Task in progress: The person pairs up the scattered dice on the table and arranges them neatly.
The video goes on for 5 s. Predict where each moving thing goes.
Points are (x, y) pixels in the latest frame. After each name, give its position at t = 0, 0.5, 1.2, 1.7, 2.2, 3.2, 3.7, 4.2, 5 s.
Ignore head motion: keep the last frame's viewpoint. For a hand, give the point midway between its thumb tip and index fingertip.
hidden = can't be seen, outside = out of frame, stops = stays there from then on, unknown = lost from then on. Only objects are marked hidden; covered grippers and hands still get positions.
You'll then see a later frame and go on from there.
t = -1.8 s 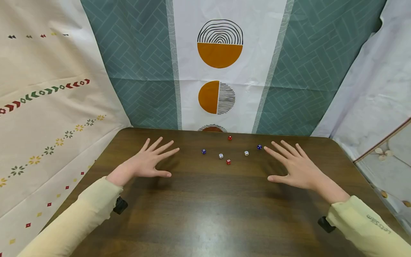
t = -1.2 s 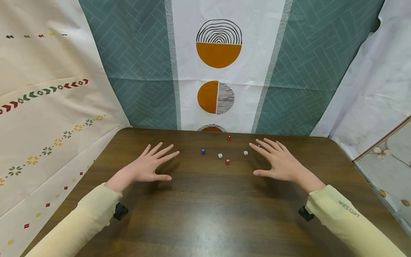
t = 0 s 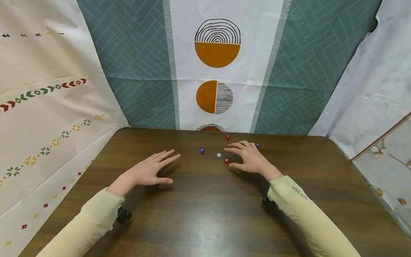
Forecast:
red die: (227, 161) (226, 161) (227, 166) (225, 173) (222, 180) (212, 192) stops
left hand: (174, 168) (175, 169) (180, 169) (186, 173) (195, 177) (204, 187) (205, 191) (206, 192) (208, 193)
right hand: (226, 158) (224, 161) (225, 167) (223, 175) (220, 183) (211, 193) stops

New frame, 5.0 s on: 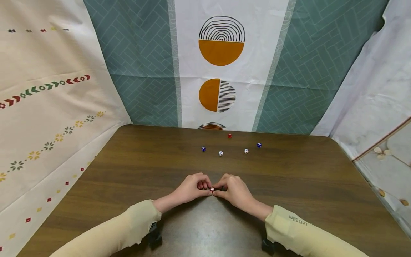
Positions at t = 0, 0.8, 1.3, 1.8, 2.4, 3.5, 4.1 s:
red die: (230, 136) (230, 136) (230, 136) (230, 136) (230, 136) (230, 140) (229, 151)
right hand: (211, 192) (211, 192) (212, 192) (226, 173) (228, 138) (227, 140) (227, 151)

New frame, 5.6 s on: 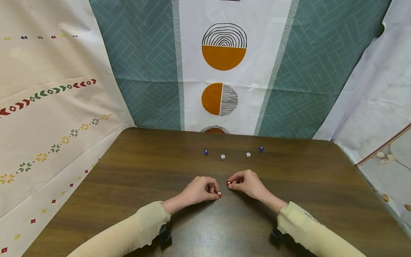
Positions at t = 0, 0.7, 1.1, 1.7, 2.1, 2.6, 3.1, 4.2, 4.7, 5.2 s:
red die: (229, 184) (229, 190) (227, 194) stops
right hand: (227, 185) (227, 192) (225, 197) stops

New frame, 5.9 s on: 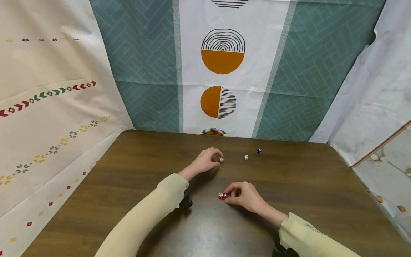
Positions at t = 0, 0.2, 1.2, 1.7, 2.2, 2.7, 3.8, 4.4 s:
white die: (222, 159) (222, 159) (221, 160) (221, 164) (222, 167) (221, 170) (221, 184) (221, 184)
left hand: (219, 161) (219, 158) (219, 161) (218, 165) (219, 169) (219, 171) (218, 187) (219, 187)

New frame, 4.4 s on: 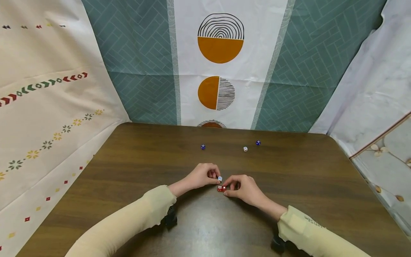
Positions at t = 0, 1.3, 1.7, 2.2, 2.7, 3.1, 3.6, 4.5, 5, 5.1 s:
white die: (245, 148) (245, 148) (245, 148) (245, 148) (245, 148) (245, 149) (245, 150) (242, 154) (240, 158) (239, 158)
right hand: (222, 191) (222, 191) (234, 166) (243, 146) (246, 146) (245, 149) (244, 152) (240, 156) (237, 160) (237, 160)

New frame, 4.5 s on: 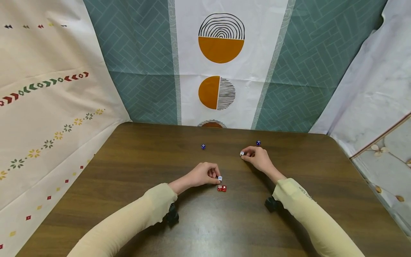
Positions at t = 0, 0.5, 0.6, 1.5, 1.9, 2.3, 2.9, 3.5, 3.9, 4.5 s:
white die: (242, 153) (240, 158) (239, 158) (232, 169) (230, 172) (225, 178) stops
right hand: (240, 156) (238, 159) (237, 160) (230, 171) (227, 174) (223, 180) stops

